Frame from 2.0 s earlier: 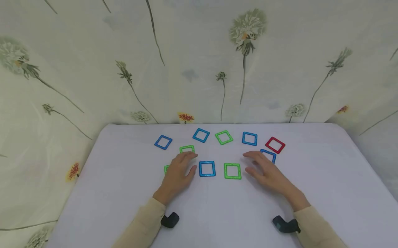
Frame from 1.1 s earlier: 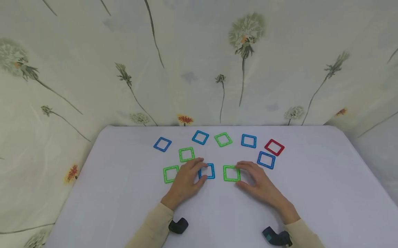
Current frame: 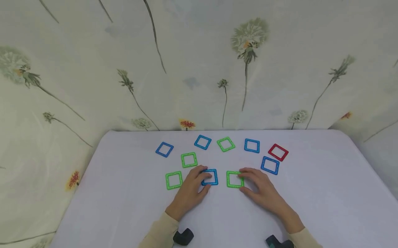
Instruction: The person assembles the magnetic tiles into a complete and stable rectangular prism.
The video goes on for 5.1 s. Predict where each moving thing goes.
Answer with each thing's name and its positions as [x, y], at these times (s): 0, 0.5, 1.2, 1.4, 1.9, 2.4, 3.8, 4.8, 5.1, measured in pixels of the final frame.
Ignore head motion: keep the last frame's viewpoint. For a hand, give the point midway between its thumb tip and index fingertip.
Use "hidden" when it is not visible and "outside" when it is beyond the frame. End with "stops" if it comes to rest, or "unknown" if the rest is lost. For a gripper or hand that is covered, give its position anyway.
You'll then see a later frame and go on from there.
green square magnetic tile: [235, 179] [236, 178] [237, 175] [235, 174] [234, 173] [233, 173] [229, 171] stops

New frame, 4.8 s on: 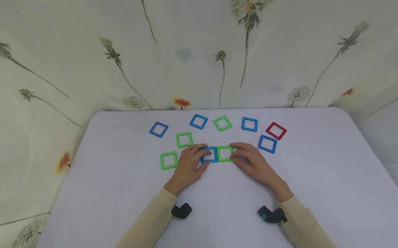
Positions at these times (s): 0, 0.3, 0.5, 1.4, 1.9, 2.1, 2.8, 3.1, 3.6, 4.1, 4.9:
green square magnetic tile: [169, 161] [169, 161] [169, 161] [169, 161] [169, 161] [169, 161] [170, 160] [170, 159] [168, 158] [170, 157] [179, 156]
left hand: [217, 156] [217, 156] [217, 156] [204, 149] [187, 148] [186, 152] [185, 158] [184, 158] [183, 157] [184, 155] [191, 154]

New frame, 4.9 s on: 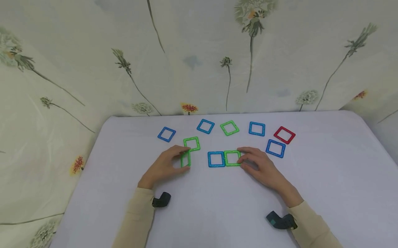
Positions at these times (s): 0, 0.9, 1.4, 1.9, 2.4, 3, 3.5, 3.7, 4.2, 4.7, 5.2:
green square magnetic tile: [185, 159] [190, 158] [193, 157] [195, 156] [197, 155] [200, 154] [203, 154] [204, 154] stops
left hand: [198, 158] [201, 156] [203, 155] [204, 155] [205, 154] [207, 153] [211, 153] [211, 154] [213, 154] stops

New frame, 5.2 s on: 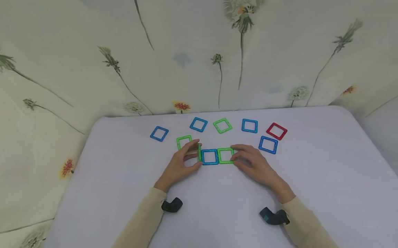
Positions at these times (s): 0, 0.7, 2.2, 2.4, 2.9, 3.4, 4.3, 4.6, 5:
left hand: [208, 152] [209, 159] [210, 161] unknown
right hand: [240, 161] [240, 159] [260, 148] [267, 145] [274, 143] [271, 145] [272, 150] [271, 149] [275, 146]

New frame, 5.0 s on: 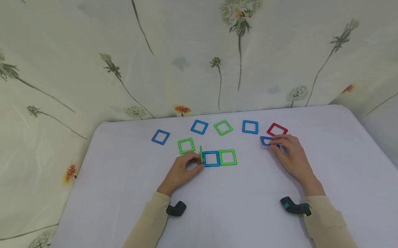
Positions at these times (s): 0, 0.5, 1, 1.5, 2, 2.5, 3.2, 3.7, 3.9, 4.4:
dark blue square magnetic tile with reddish back: [270, 141] [270, 139] [267, 139] [262, 141] [256, 142] [246, 143] [237, 142] [231, 141] [228, 141] [223, 143]
right hand: [275, 146] [281, 140] [278, 138] [272, 139] [267, 140] [258, 141] [247, 140] [241, 139] [239, 139] [233, 140]

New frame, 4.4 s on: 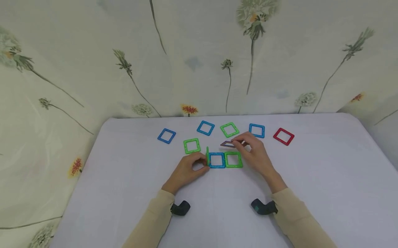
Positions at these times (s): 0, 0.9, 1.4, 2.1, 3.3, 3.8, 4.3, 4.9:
dark blue square magnetic tile with reddish back: [229, 145] [221, 145] [218, 146] stops
right hand: [240, 142] [230, 143] [226, 143] [224, 145] [223, 146] [224, 145] [227, 144] [241, 137]

